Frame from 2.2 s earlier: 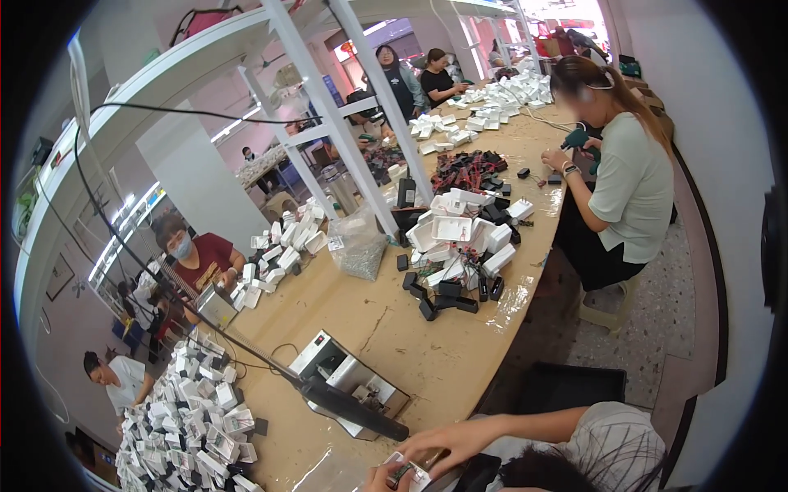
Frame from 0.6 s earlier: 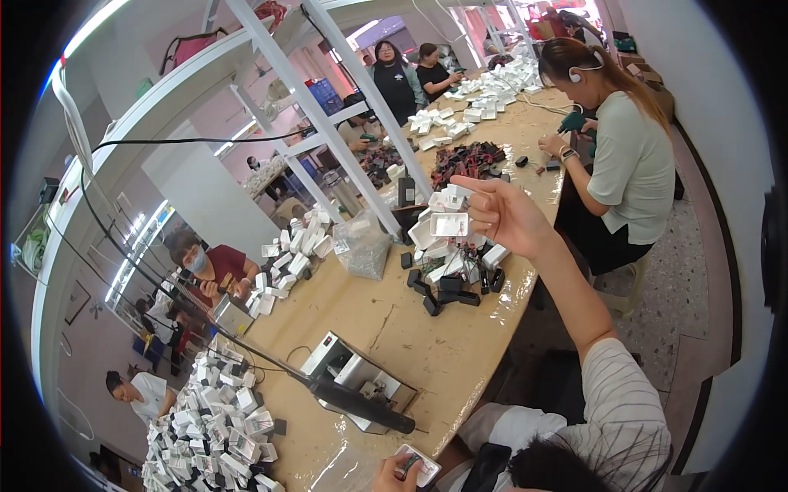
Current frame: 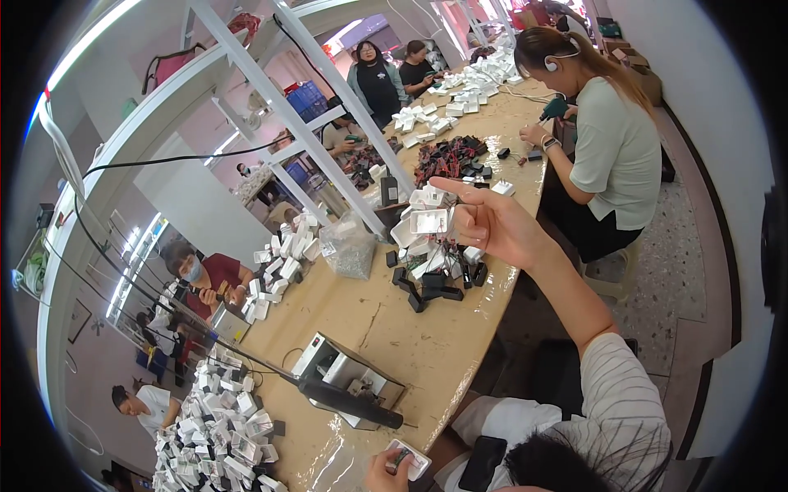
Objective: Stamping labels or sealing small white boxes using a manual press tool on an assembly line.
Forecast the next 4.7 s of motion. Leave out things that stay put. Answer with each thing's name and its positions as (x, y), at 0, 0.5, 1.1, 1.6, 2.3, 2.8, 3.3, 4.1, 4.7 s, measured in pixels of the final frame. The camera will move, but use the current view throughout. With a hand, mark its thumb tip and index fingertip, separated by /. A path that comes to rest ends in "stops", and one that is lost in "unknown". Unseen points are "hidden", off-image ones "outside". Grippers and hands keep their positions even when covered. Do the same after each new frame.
right hand: (463, 192)/(434, 183) (448, 206)/(420, 199) (413, 382)/(421, 383) (415, 381)/(419, 382) (415, 381)/(420, 382) (416, 382)/(421, 382) (417, 381)/(422, 383) (418, 381)/(422, 380) (355, 407)/(344, 370)

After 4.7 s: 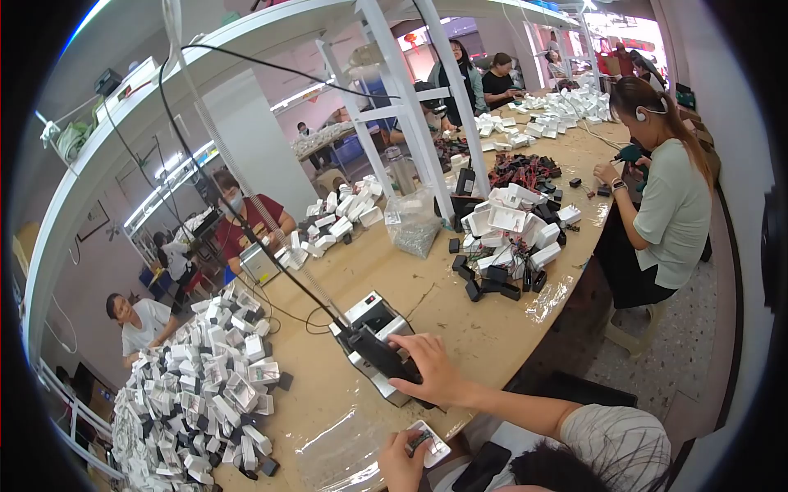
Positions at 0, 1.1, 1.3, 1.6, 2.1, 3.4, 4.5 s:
black electric screwdriver: (385, 362) (410, 371) (402, 379) (393, 377) (390, 378) (400, 300) (379, 331)
right hand: (391, 380)/(393, 337) (416, 382)/(398, 367) (422, 371)/(390, 375) (404, 385)/(387, 373) (399, 388)/(386, 378) (413, 309)/(388, 291) (392, 343)/(371, 318)

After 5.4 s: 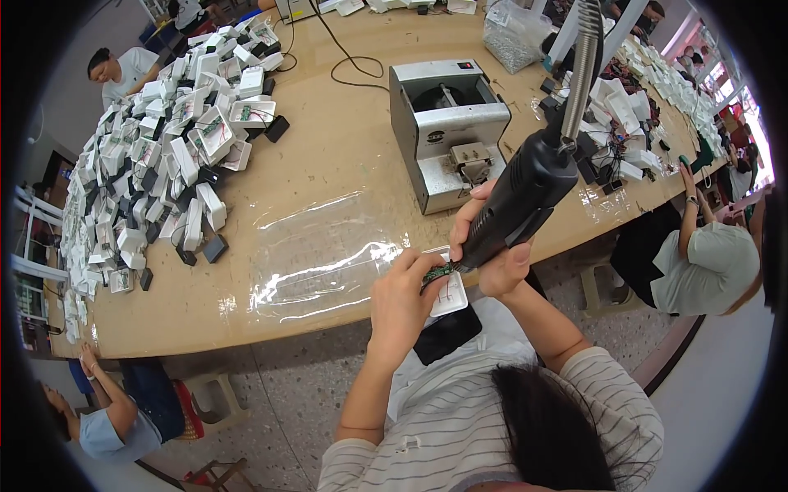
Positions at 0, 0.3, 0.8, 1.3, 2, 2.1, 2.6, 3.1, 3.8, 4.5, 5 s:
black electric screwdriver: (520, 200) (509, 207) (553, 192) (474, 153) stops
white plastic box with wired circuit board: (443, 284) (445, 282) (425, 296) hidden hidden hidden hidden hidden hidden hidden hidden
white plastic box with wired circuit board: (653, 116) (653, 116) (653, 116) (653, 116) (659, 100) (659, 95) (490, 251) (437, 281) stops
left hand: (444, 278)/(437, 264) (444, 276)/(438, 261) (425, 296)/(421, 277) (179, 203)/(162, 173) (556, 279)/(568, 228) (578, 238)/(582, 179) (443, 303)/(435, 262) (404, 309)/(405, 284) (418, 290)/(408, 243) (426, 271)/(423, 246) (428, 278)/(425, 258)
right hand: (530, 250)/(473, 189) (504, 263)/(462, 204) (575, 218)/(505, 168) (555, 140)/(560, 128) (635, 100)/(651, 87) (638, 97)/(643, 82) (495, 227)/(493, 201) (438, 270)/(435, 245) (445, 319)/(437, 296) (444, 318)/(435, 294) (443, 317)/(438, 273)

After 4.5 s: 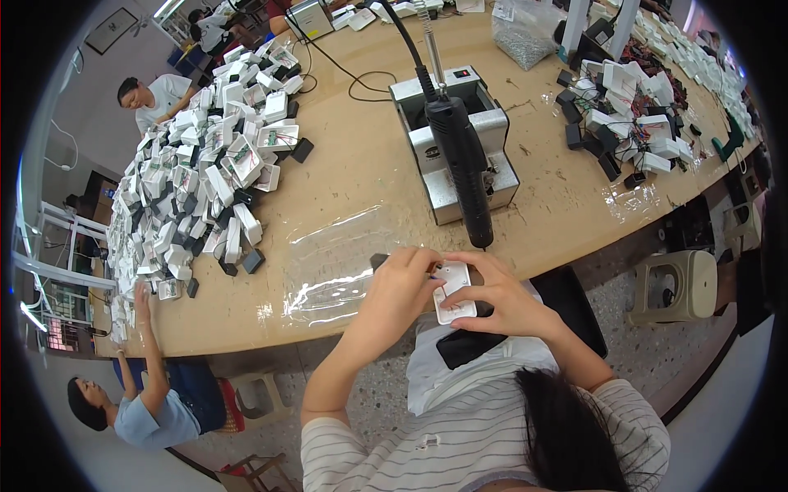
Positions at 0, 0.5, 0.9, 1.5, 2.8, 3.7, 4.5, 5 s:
black electric screwdriver: (461, 167) (461, 167) (461, 167) (461, 167) (524, 179) (509, 101) (502, 104) (505, 132)
left hand: (440, 281)/(435, 258) (445, 288)/(440, 269) (452, 291)/(448, 277) (459, 286)/(453, 275) stops
right hand: (458, 326)/(449, 303) (457, 326)/(453, 283) (455, 326)/(458, 279) (461, 324)/(464, 280) (578, 195)/(488, 167) (546, 112)/(482, 86) (531, 118)/(479, 88) (549, 151)/(480, 123)

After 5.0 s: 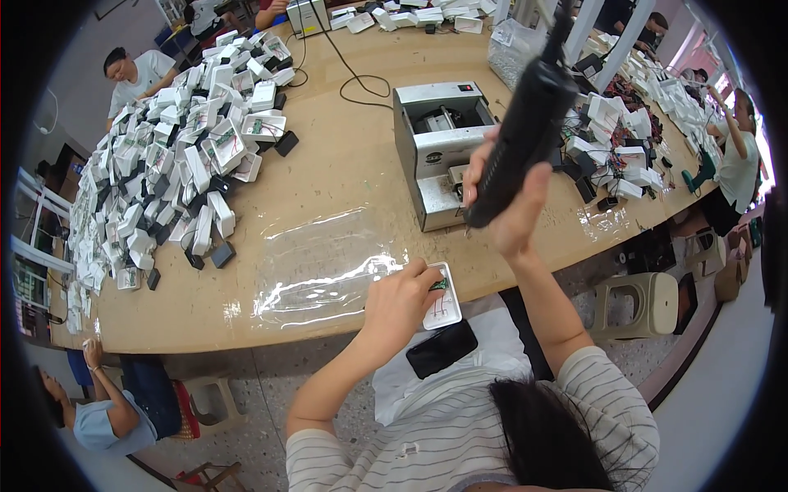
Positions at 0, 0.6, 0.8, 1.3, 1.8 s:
black electric screwdriver: (522, 144) (501, 219) (499, 224) (488, 241) (459, 199)
white plastic box with wired circuit board: (438, 298) (439, 300) (439, 300) (440, 304) (253, 216)
left hand: (438, 293)/(434, 282) (439, 294)/(436, 280) (439, 294)/(436, 278) (438, 295)/(435, 278) (247, 216)/(248, 192)
right hand: (554, 166)/(483, 135) (526, 256)/(455, 213) (521, 262)/(455, 215) (510, 277)/(445, 236) (505, 218)/(480, 185)

